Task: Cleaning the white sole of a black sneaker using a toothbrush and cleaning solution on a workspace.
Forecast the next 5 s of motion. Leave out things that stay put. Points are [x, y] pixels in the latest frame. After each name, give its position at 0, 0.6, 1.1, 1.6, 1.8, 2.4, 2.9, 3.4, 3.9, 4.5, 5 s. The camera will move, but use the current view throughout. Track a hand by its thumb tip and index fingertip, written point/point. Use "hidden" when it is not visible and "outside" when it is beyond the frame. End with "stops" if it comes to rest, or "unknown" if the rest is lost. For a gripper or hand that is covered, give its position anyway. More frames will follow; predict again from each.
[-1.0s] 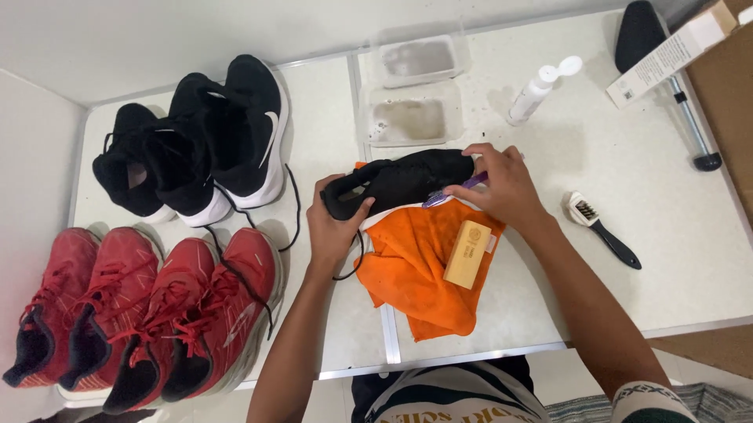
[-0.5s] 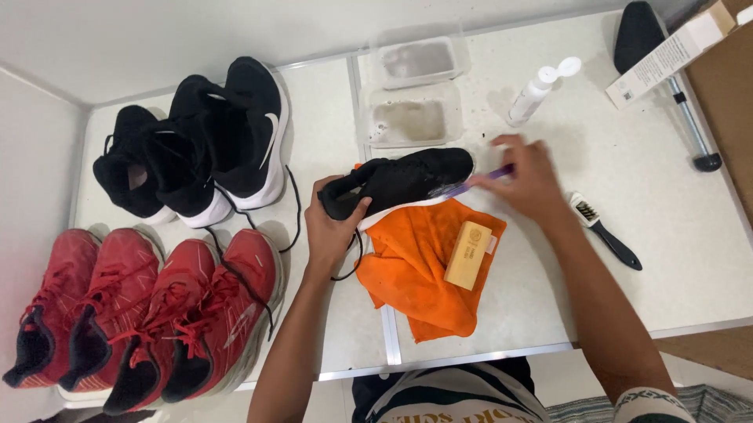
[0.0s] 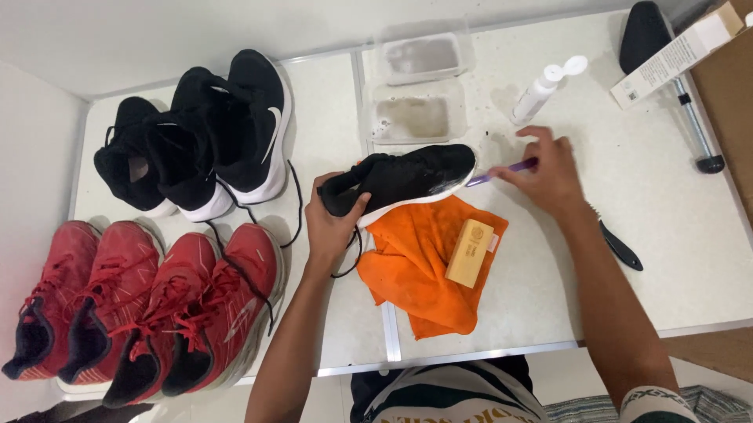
purple toothbrush: [501, 172] [477, 180] [487, 175] [468, 183] [481, 179] [467, 183] [463, 189] [485, 175] [498, 167] [463, 185] [492, 171]
right hand: [489, 176]/[514, 141] [468, 184]/[490, 148] [478, 177]/[502, 145] [461, 186]/[483, 150] [473, 178]/[497, 142] [462, 185]/[484, 150] [460, 190]/[482, 153] [473, 179]/[500, 143] [486, 170]/[515, 137] [458, 186]/[481, 150] [478, 175]/[505, 138]

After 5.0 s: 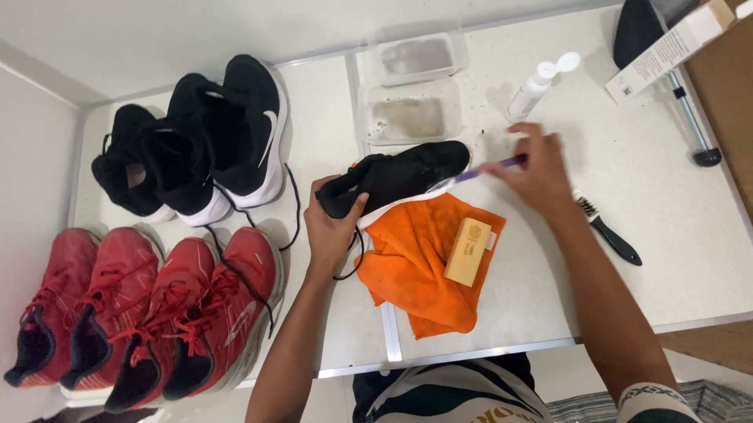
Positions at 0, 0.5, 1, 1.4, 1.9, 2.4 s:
purple toothbrush: [489, 169] [508, 160] [481, 169] [488, 165] [475, 172] [460, 179]
right hand: [475, 173]/[501, 136] [498, 163]/[529, 127] [468, 174]/[494, 137] [473, 172]/[500, 135] [469, 174]/[496, 137] [454, 180]/[479, 143]

